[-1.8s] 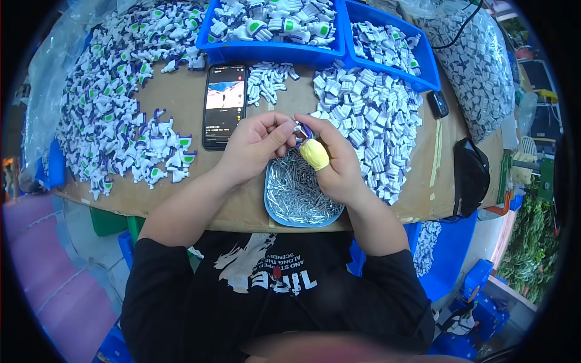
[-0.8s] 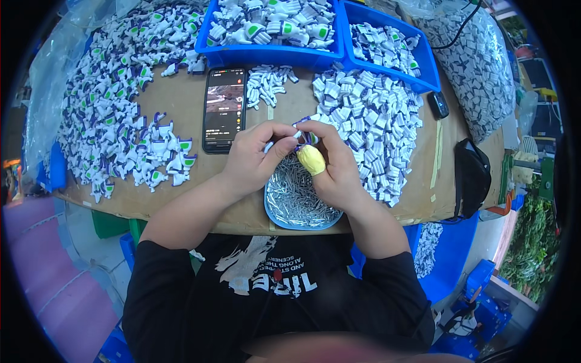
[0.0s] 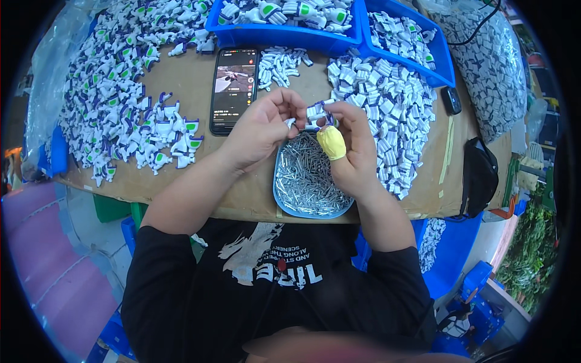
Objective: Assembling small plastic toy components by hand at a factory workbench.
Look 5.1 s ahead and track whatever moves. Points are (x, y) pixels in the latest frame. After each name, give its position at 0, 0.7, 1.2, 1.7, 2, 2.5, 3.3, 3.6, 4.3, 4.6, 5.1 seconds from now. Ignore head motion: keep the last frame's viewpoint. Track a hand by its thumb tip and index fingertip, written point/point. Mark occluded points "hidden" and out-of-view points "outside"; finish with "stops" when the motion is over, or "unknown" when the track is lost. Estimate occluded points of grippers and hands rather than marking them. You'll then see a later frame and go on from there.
white, purple and green toy palm piece: (328, 120) (317, 124) (319, 125) (327, 131) (328, 135) (327, 163) (325, 128) (323, 133) (315, 143) (323, 140) (323, 142)
white ribbed toy finger block: (290, 123) (301, 122) (306, 124) (312, 127) (311, 130) (313, 163) (306, 126) (304, 129) (309, 141) stops
left hand: (293, 129)/(301, 105) (306, 129)/(305, 112) (303, 129)/(308, 121) (299, 121)/(307, 105) (303, 126)/(316, 132) (305, 147)/(330, 160) (309, 131)/(308, 120) (309, 135)/(310, 125) (311, 131)/(312, 142) (319, 128)/(319, 139) (311, 128)/(314, 141)
right hand: (323, 135)/(326, 108) (315, 142)/(321, 117) (319, 142)/(321, 122) (316, 142)/(312, 114) (309, 154)/(318, 121) (312, 183)/(316, 147) (322, 141)/(325, 118) (323, 141)/(323, 123) (313, 148)/(315, 128) (315, 146)/(320, 129) (303, 153)/(315, 125)

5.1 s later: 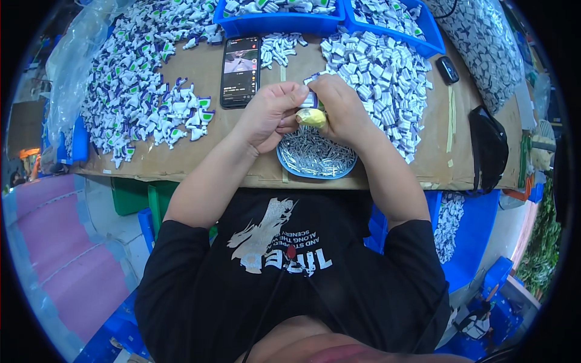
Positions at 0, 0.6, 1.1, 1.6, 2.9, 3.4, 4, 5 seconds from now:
white, purple and green toy palm piece: (318, 102) (304, 101) hidden hidden hidden hidden hidden hidden
white ribbed toy finger block: (308, 100) (295, 99) hidden hidden hidden hidden hidden hidden
white, purple and green toy palm piece: hidden hidden hidden (199, 59) (311, 75) (311, 73) (308, 72) (350, 62)
left hand: (304, 88)/(309, 101) (294, 91)/(298, 102) (176, 90)/(173, 84) (195, 54)/(200, 47) (309, 89)/(310, 75) (308, 89)/(312, 77) (306, 88)/(308, 77) (282, 74)/(284, 66)
right hand: (302, 115)/(309, 88) (300, 110)/(302, 91) (374, 60)/(376, 38) (319, 138)/(303, 127) (327, 91)/(324, 73) (322, 95)/(320, 75) (322, 97)/(319, 74) (347, 88)/(351, 52)

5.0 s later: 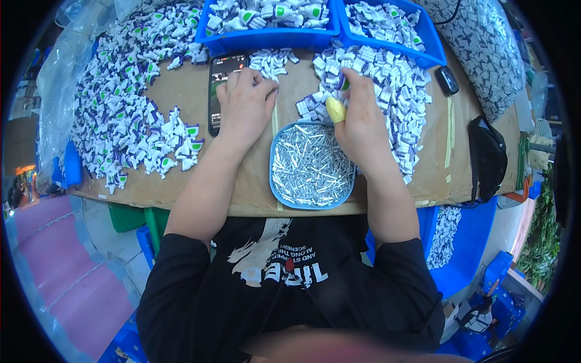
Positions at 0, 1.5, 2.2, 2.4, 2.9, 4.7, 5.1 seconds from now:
white, purple and green toy palm piece: (345, 83) (306, 105) (315, 107) (316, 105) (316, 102) (317, 106) (301, 118)
slim white toy finger with purple tip: hidden (301, 93) (315, 98) (321, 97) (327, 97) hidden hidden
white ribbed toy finger block: hidden hidden hidden hidden (295, 100) (299, 101) (287, 112)
left hand: (273, 95)/(274, 86) (295, 104)/(295, 98) (302, 111)/(303, 99) (303, 112)/(309, 101) (293, 102)/(296, 82) (289, 109)/(295, 88) (298, 114)/(295, 107)
right hand: (342, 111)/(346, 72) (309, 122)/(302, 93) (313, 127)/(303, 95) (315, 120)/(315, 93) (320, 116)/(319, 91) (311, 121)/(313, 92) (312, 127)/(307, 111)

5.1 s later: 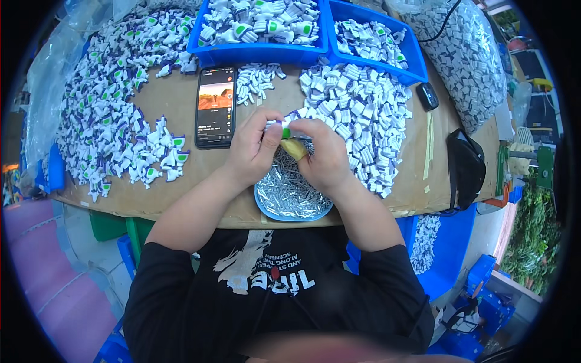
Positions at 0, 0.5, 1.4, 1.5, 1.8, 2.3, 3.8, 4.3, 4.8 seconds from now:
white, purple and green toy palm piece: (286, 132) (273, 138) (278, 137) (280, 136) (294, 122) (296, 145) hidden hidden hidden
white ribbed toy finger block: (273, 127) hidden hidden hidden (279, 123) (285, 143) hidden hidden hidden
white, purple and green toy palm piece: hidden hidden hidden hidden hidden hidden hidden (258, 92) (277, 139)
left hand: (284, 129)/(281, 122) (266, 116)/(270, 132) (274, 123)/(271, 128) (275, 123)/(272, 127) (270, 113)/(281, 120) (283, 133)/(286, 148) (182, 86)/(179, 79) (243, 103)/(241, 95) (286, 141)/(289, 130)
right hand: (296, 141)/(293, 126) (295, 151)/(279, 128) (293, 148)/(282, 128) (293, 146)/(284, 126) (291, 144)/(296, 111) (283, 159)/(295, 139) (292, 187)/(273, 176) (295, 185)/(277, 182) (297, 151)/(288, 138)

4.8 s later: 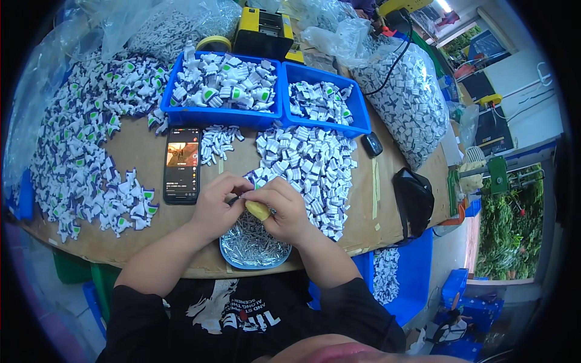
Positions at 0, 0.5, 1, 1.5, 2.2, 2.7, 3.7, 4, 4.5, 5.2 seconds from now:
white, purple and green toy palm piece: (238, 196) (249, 178) (249, 181) (264, 172) (289, 155) (292, 152) (274, 171) (257, 176) (254, 182) (259, 175)
slim white toy finger with purple tip: hidden hidden hidden hidden hidden hidden (243, 165) (244, 164) (250, 177) (255, 174)
left hand: (246, 198)/(248, 188) (244, 188)/(244, 177) (243, 191)/(243, 182) (241, 184)/(238, 169) (226, 161)/(226, 152) (241, 179)/(236, 171) (238, 170)/(243, 168) (239, 173)/(240, 167) (246, 185)/(247, 178) (248, 188)/(250, 177)
right hand: (256, 207)/(248, 196) (258, 201)/(254, 187) (254, 197)/(256, 190) (261, 194)/(266, 160) (275, 177)/(287, 147) (286, 174)/(293, 147) (263, 192)/(272, 152) (259, 191)/(255, 163) (258, 197)/(250, 173) (258, 191)/(254, 166)

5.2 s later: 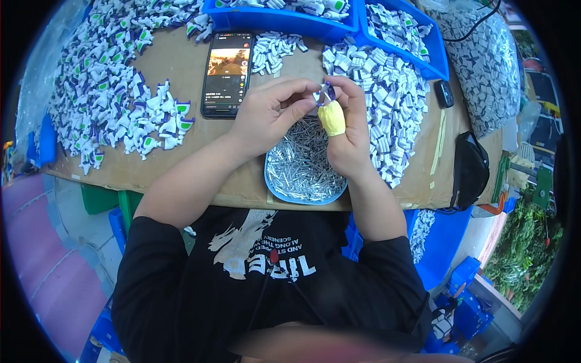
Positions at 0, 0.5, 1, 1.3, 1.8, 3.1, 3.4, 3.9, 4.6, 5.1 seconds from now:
white, purple and green toy palm piece: (328, 93) (331, 95) (334, 94) (329, 95) (329, 96) (313, 103) (314, 102) (316, 100) (317, 103) (316, 106)
white ribbed toy finger block: hidden hidden (306, 106) (291, 87) (294, 90) (304, 90) (303, 90) (310, 87) (316, 89) (310, 92)
left hand: (312, 105)/(315, 93) (310, 104)/(318, 86) (304, 93)/(312, 79) (299, 94)/(308, 74) (295, 96)/(310, 76) (301, 95)/(301, 83) (300, 94)/(301, 82) (304, 98)/(309, 82) (304, 101)/(312, 86) (299, 105)/(306, 89)
right hand: (323, 112)/(323, 81) (323, 114)/(323, 85) (324, 112)/(330, 82) (323, 114)/(327, 83) (323, 116)/(326, 84) (315, 119)/(315, 99) (317, 118)/(317, 93) (317, 117)/(319, 74) (318, 126)/(316, 76) (318, 128)/(314, 78)

